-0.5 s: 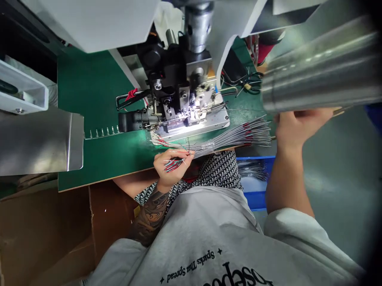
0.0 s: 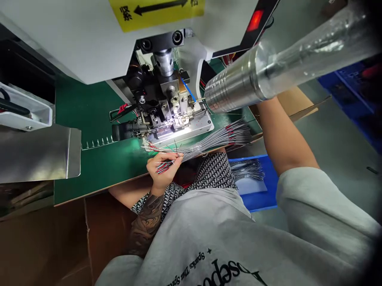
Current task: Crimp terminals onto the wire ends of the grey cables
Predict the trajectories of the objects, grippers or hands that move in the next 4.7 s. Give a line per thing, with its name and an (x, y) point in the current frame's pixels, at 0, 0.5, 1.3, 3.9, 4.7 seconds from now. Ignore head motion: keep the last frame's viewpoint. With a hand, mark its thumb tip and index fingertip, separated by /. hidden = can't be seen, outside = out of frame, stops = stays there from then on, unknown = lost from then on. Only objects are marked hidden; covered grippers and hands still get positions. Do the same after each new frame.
dark-handled scissors: hidden hidden (210, 129) hidden (222, 101)
bunch of grey cables with coloured wire ends: (194, 150) (195, 151) (182, 158) (196, 150) (196, 150)

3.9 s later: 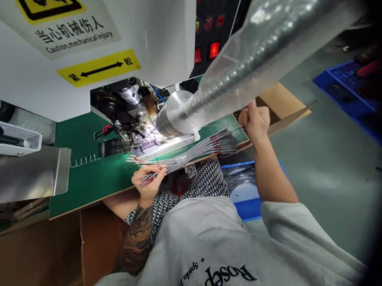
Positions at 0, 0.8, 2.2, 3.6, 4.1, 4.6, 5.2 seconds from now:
bunch of grey cables with coloured wire ends: (182, 160) (181, 161) (166, 161) (165, 166) stops
left hand: (164, 170)/(160, 172) (164, 167)/(159, 170) (169, 161)/(168, 161) (170, 164)/(169, 164) (170, 164)/(169, 162) (169, 163)/(170, 161) (165, 159)/(166, 158)
right hand: (246, 101)/(242, 124) (191, 166)/(193, 165) (163, 153)/(166, 155) (162, 147)/(161, 154) (162, 149)/(162, 153) (162, 152)/(170, 158) (169, 149)/(171, 147)

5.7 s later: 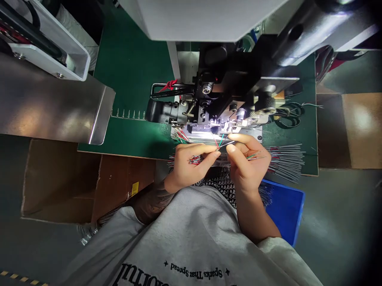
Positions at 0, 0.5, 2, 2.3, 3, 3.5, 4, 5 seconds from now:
bunch of grey cables with coloured wire ends: (216, 160) (219, 158) (221, 153) (222, 153) (221, 152) (221, 151) (220, 154) (222, 149)
left hand: (220, 153)/(219, 155) (221, 154)/(222, 151) (224, 144)/(224, 145) (222, 144)/(225, 146) (222, 143)/(226, 145) (222, 144)/(226, 145) (223, 145)/(224, 145) (227, 141)/(221, 146)
right hand: (228, 145)/(229, 136) (226, 142)/(220, 146) (228, 132)/(228, 147) (227, 130)/(228, 145) (228, 129)/(229, 144) (227, 129)/(229, 144) (230, 139)/(227, 152) (227, 129)/(228, 146)

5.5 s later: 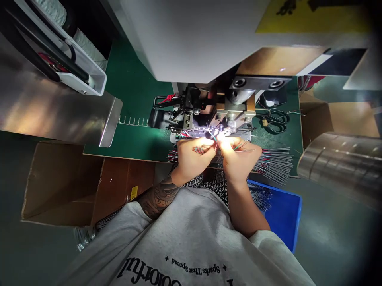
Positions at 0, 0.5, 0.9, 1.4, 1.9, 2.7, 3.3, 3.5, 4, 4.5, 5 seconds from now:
bunch of grey cables with coloured wire ends: (214, 151) (215, 152) (215, 151) (215, 151) (213, 154) (212, 153) (211, 159) (207, 159) (206, 152) (206, 151) (206, 155)
left hand: (217, 144)/(214, 148) (220, 147)/(213, 151) (223, 145)/(214, 152) (223, 146)/(217, 149) (217, 149)/(210, 154) (218, 150)/(206, 156) (203, 158)/(207, 156) (203, 157)/(204, 155) (203, 154)/(201, 145) (205, 148)/(202, 146) (201, 152)/(200, 151)
right hand: (219, 135)/(219, 147) (225, 148)/(223, 143) (220, 145)/(216, 141) (219, 141)/(217, 136) (215, 150)/(212, 142) (212, 143)/(212, 144) (224, 148)/(224, 155) (212, 152)/(219, 156) (205, 143)/(215, 144) (207, 146)/(215, 144) (212, 151)/(211, 150)

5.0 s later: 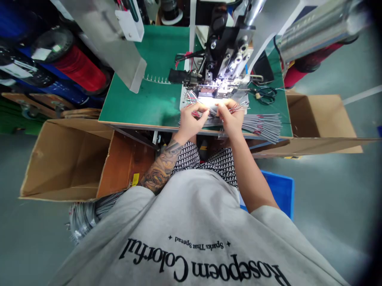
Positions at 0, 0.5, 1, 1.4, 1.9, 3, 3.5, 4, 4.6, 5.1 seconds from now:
bunch of grey cables with coloured wire ends: (213, 114) (216, 116) (217, 116) (217, 114) (217, 113) (222, 112) (222, 110) stops
left hand: (209, 112)/(207, 112) (206, 115)/(205, 112) (212, 119)/(207, 115) (211, 115)/(207, 116) (213, 118)/(216, 115) (223, 111)/(217, 120) (221, 110)/(216, 116) (222, 104)/(221, 107) stops
right hand: (219, 102)/(217, 109) (235, 101)/(222, 108) (239, 97)/(226, 104) (239, 98)/(227, 105) (226, 105)/(223, 104) (221, 96)/(222, 103) (224, 93)/(233, 111) (226, 90)/(228, 103) (223, 90)/(227, 101) (226, 94)/(228, 108)

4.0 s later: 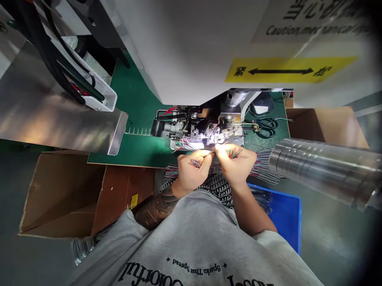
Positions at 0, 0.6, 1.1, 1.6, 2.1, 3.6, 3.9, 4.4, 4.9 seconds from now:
left hand: (212, 155)/(212, 156) (212, 154)/(208, 159) (211, 156)/(210, 159) (214, 155)/(212, 157) (212, 153)/(210, 157) (213, 151)/(206, 159) (214, 155)/(210, 158) (215, 153)/(204, 162) (214, 151)/(205, 161)
right hand: (216, 144)/(219, 156) (213, 141)/(218, 153) (215, 147)/(219, 160) (216, 143)/(219, 158) (213, 141)/(219, 156) (214, 143)/(217, 157) (218, 149)/(215, 157) (215, 151)/(212, 147) (213, 145)/(210, 147)

